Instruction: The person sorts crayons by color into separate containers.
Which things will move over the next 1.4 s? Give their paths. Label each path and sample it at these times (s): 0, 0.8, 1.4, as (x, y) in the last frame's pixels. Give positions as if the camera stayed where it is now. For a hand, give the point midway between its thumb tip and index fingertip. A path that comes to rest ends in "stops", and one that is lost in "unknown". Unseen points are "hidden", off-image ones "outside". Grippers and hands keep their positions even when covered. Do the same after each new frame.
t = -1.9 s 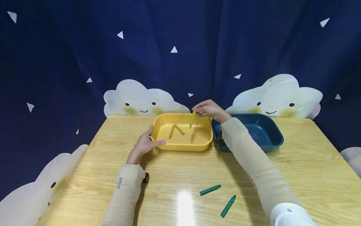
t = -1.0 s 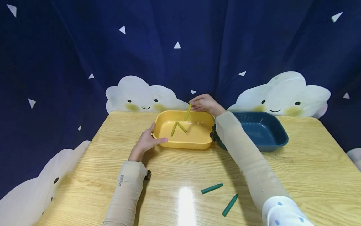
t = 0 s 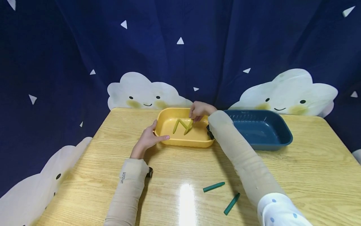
right hand: (193, 117) (194, 113) (201, 114)

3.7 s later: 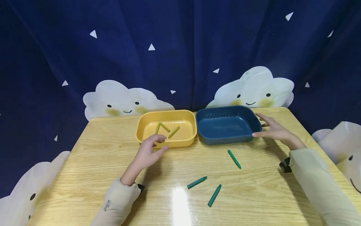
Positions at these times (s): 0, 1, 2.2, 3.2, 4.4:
green crayon: (197, 183) (198, 181) (202, 157) (209, 125) (229, 101)
left hand: (168, 143) (196, 179) (195, 162) (202, 128) (224, 102)

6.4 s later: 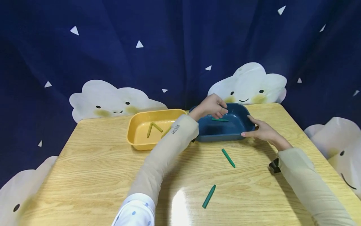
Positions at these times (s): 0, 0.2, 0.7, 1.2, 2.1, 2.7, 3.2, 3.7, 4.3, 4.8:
green crayon: (209, 196) (209, 196) (209, 196) (209, 196) (209, 196) (210, 197) (212, 196) (216, 185) (223, 159) (227, 136)
left hand: (229, 110) (228, 116) (225, 138) (216, 177) (214, 186) (210, 186) (209, 185) (214, 173) (218, 150) (221, 129)

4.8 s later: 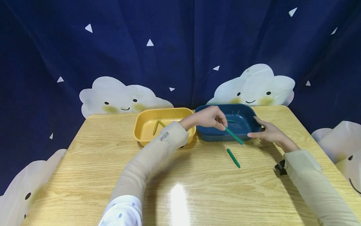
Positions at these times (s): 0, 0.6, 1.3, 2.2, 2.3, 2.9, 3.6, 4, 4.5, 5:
green crayon: (234, 136) (238, 114) (238, 98) (225, 116) (225, 116) (219, 123) stops
left hand: (227, 128) (230, 109) (231, 98) (224, 110) (224, 110) (233, 108) (240, 121) (238, 132) (236, 147) (230, 154)

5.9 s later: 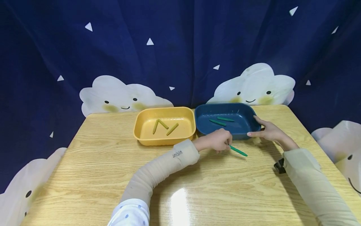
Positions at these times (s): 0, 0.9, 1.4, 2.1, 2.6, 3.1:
green crayon: (238, 151) (243, 118) (240, 104) (232, 110) (222, 121) (211, 128)
left hand: (231, 148) (234, 116) (232, 102) (225, 105) (220, 110) (225, 104)

